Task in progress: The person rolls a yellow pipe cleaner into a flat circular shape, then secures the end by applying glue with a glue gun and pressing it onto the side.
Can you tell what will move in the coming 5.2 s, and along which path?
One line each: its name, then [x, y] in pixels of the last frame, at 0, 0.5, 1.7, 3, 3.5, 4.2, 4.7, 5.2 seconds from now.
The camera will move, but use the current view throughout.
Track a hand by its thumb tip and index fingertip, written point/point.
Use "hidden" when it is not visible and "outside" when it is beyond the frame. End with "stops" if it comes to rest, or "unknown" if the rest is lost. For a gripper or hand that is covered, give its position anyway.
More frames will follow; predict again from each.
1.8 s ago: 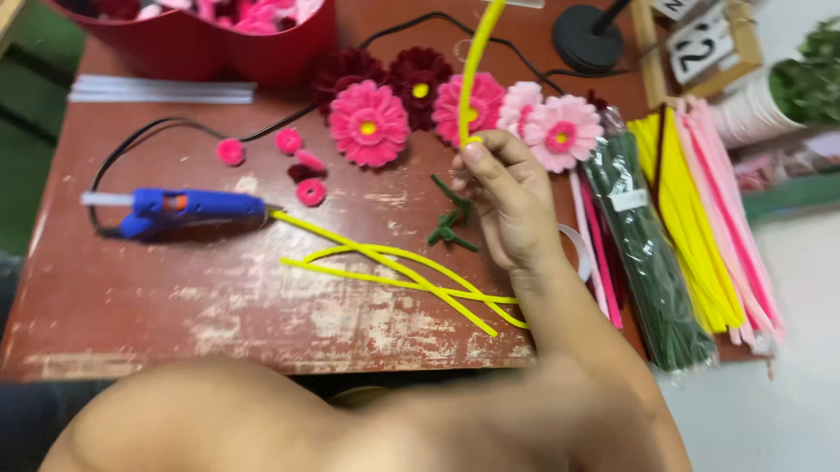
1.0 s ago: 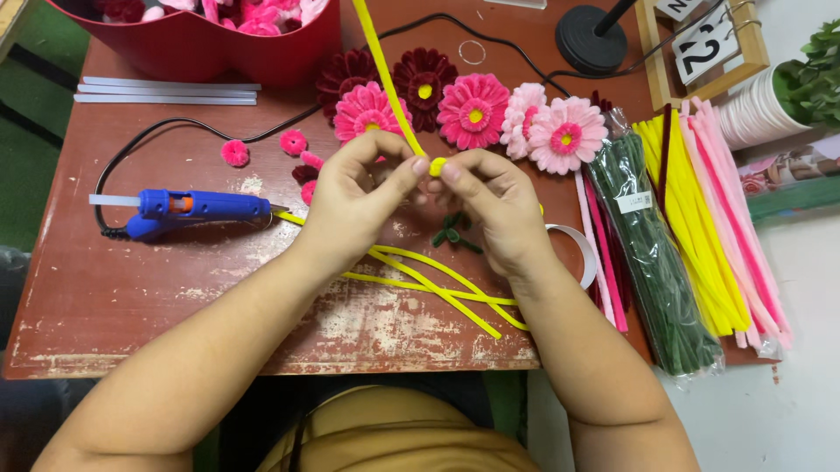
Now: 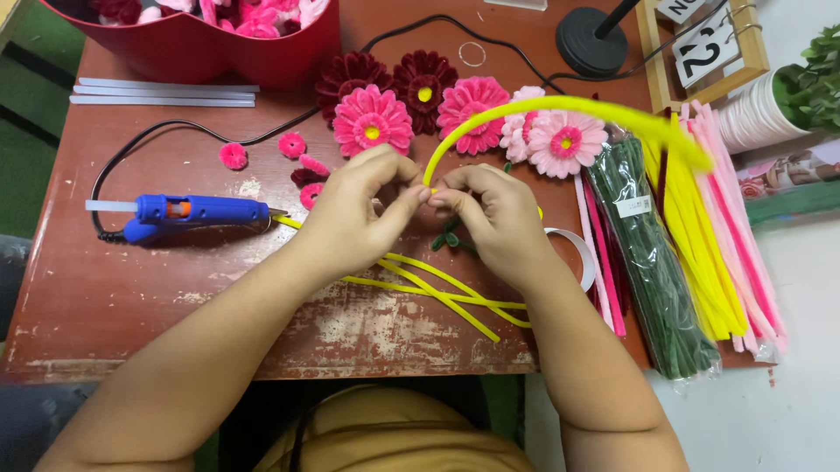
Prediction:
yellow pipe cleaner: [472, 125] [392, 104] [379, 51] [405, 86] [429, 87] [474, 141] [401, 88] [390, 100]
left hand: [425, 187]/[422, 188] [418, 172]/[417, 176] [415, 163]/[411, 176] [418, 170]/[419, 178] [423, 173]/[419, 181] [424, 203]/[418, 206] [416, 167]/[418, 175] [424, 176]/[421, 186]
right hand: [434, 192]/[437, 197] [423, 180]/[424, 173] [425, 193]/[422, 169] [461, 161]/[430, 168] [436, 182]/[436, 184] [422, 220]/[426, 222] [466, 163]/[428, 176] [434, 183]/[433, 186]

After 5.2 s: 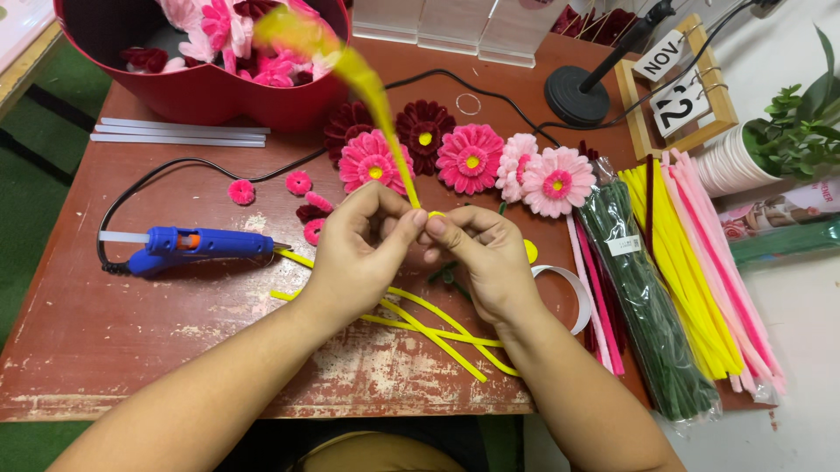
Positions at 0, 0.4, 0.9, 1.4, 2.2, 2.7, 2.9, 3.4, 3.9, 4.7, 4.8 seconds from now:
yellow pipe cleaner: [394, 144] [427, 146] [439, 166] [391, 139] [392, 140] [385, 143] [393, 143] [406, 149] [394, 159] [450, 185] [458, 183]
small twisted green pipe cleaner piece: [446, 274] [446, 274] [446, 274] [446, 274] [440, 237] [428, 236] hidden hidden hidden hidden hidden
left hand: [425, 214]/[421, 224] [420, 217]/[419, 225] [422, 225]/[422, 227] [404, 192]/[411, 206] [405, 198]/[409, 206] [401, 194]/[405, 202] [410, 199]/[412, 206] [419, 212]/[416, 217] [421, 207]/[418, 217] [421, 246]/[415, 251] [424, 244]/[419, 248]
right hand: [433, 222]/[432, 225] [422, 240]/[425, 241] [436, 234]/[430, 223] [485, 202]/[471, 206] [450, 256]/[458, 247] [429, 229]/[430, 205] [410, 235]/[412, 209] [431, 220]/[429, 222] [432, 222]/[433, 226] [423, 263]/[429, 264] [425, 259]/[431, 262]

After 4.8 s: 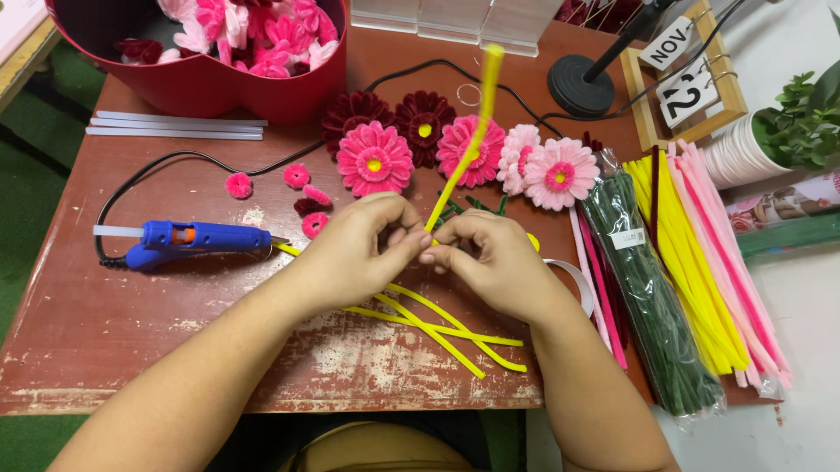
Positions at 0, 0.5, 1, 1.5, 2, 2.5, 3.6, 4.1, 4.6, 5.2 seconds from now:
yellow pipe cleaner: [457, 174] [393, 143] [404, 146] [393, 147] [443, 170] [429, 162] [390, 159] [446, 180] [400, 155] [389, 163]
left hand: [422, 237]/[417, 241] [407, 194]/[407, 199] [418, 205]/[416, 212] [413, 202]/[411, 213] [424, 224]/[421, 227] [420, 217]/[416, 221] [412, 195]/[406, 209] [420, 230]/[412, 234] [405, 193]/[406, 202] [416, 199]/[412, 214]
right hand: [423, 252]/[429, 255] [438, 210]/[424, 201] [423, 216]/[424, 219] [416, 221]/[418, 222] [419, 242]/[420, 243] [437, 221]/[425, 225] [429, 217]/[429, 220] [418, 248]/[419, 249] [458, 200]/[424, 204] [428, 213]/[428, 215]

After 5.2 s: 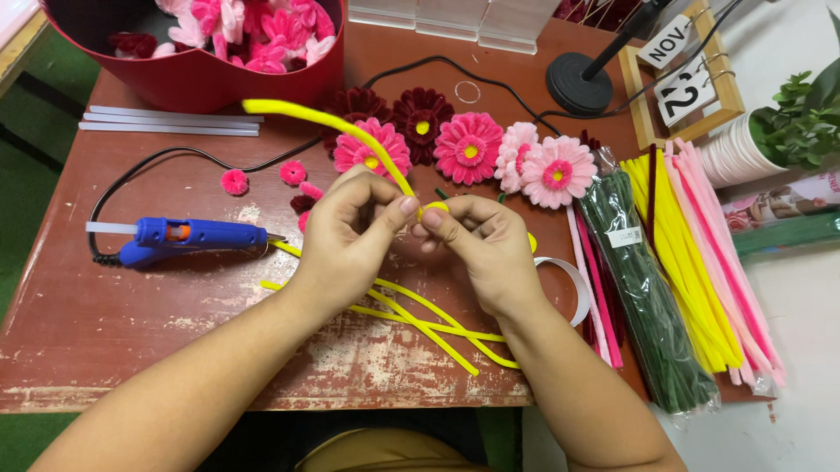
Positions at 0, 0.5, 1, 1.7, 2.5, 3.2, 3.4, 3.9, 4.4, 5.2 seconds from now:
yellow pipe cleaner: [387, 160] [444, 180] [436, 174] [405, 162] [445, 185] [421, 165] [403, 171] [443, 193] [430, 187] [412, 174]
left hand: [414, 197]/[410, 212] [421, 220]/[413, 224] [420, 214]/[413, 218] [410, 196]/[408, 205] [419, 227]/[414, 233] [418, 204]/[413, 213] [414, 199]/[410, 210] [419, 227]/[411, 235] [419, 213]/[415, 218] [416, 198]/[413, 204]
right hand: [426, 211]/[425, 213] [410, 243]/[413, 242] [431, 223]/[422, 222] [418, 212]/[419, 215] [418, 243]/[418, 239] [421, 215]/[424, 215] [425, 217]/[428, 217] [413, 255]/[417, 252] [434, 217]/[422, 223] [419, 215]/[422, 216]

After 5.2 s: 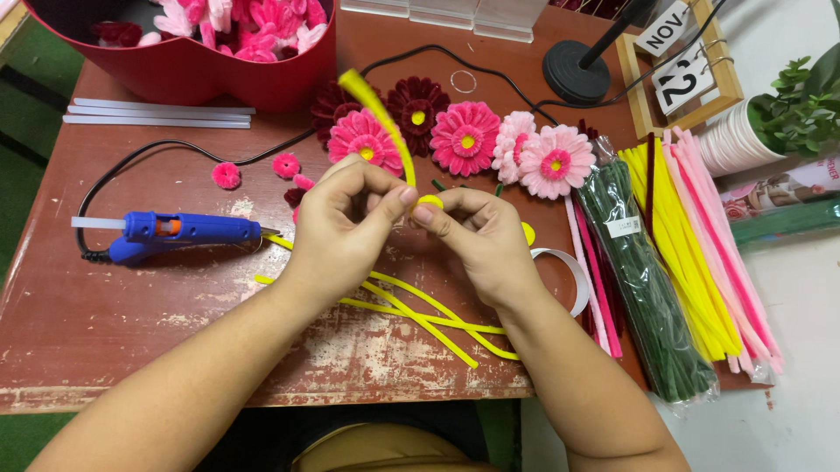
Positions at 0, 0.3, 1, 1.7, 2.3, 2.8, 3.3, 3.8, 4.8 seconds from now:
yellow pipe cleaner: [407, 164] [418, 172] [414, 180] [403, 173] [437, 204] [416, 188] [412, 180] [413, 184] [418, 202]
left hand: [412, 188]/[408, 195] [415, 198]/[410, 207] [409, 197]/[408, 202] [414, 186]/[410, 195] [420, 224]/[411, 228] [412, 201]/[410, 205] [414, 194]/[410, 199] [412, 190]/[409, 202] [409, 198]/[404, 206]
right hand: [415, 206]/[418, 207] [412, 224]/[415, 222] [445, 188]/[425, 208] [416, 207]/[421, 210] [409, 253]/[418, 251] [426, 213]/[416, 215] [419, 205]/[421, 202] [414, 216]/[420, 217] [435, 213]/[433, 202]

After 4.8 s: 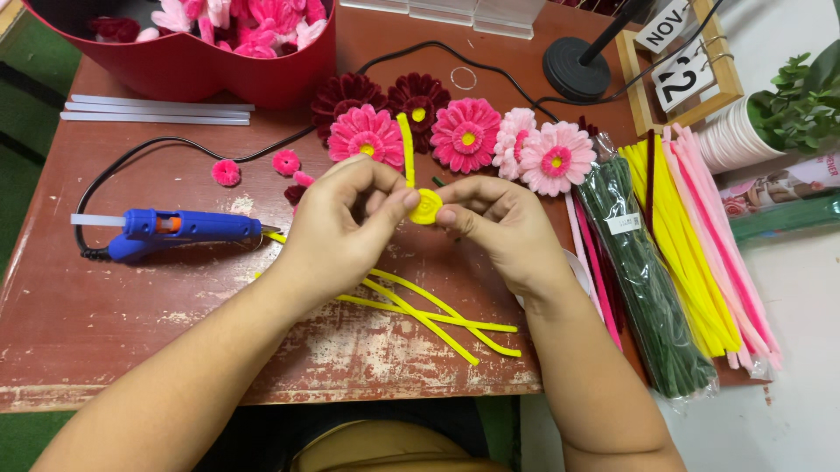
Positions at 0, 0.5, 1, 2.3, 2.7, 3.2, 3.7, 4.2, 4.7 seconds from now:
yellow pipe cleaner: [420, 199] [424, 199] [424, 193] [425, 210] [431, 216] [434, 228] [419, 192] [434, 194] [433, 218]
left hand: [412, 195]/[406, 202] [415, 188]/[417, 201] [411, 187]/[408, 195] [414, 194]/[407, 202] [422, 215]/[416, 219] [419, 237]/[412, 232] [402, 179]/[404, 182] [415, 192]/[413, 201] [420, 205]/[415, 212]
right hand: [437, 210]/[435, 199] [438, 203]/[432, 206] [439, 200]/[431, 185] [418, 224]/[425, 227] [412, 242]/[421, 241] [425, 255]/[430, 245] [444, 193]/[420, 193] [419, 203]/[423, 205] [414, 235]/[424, 233]

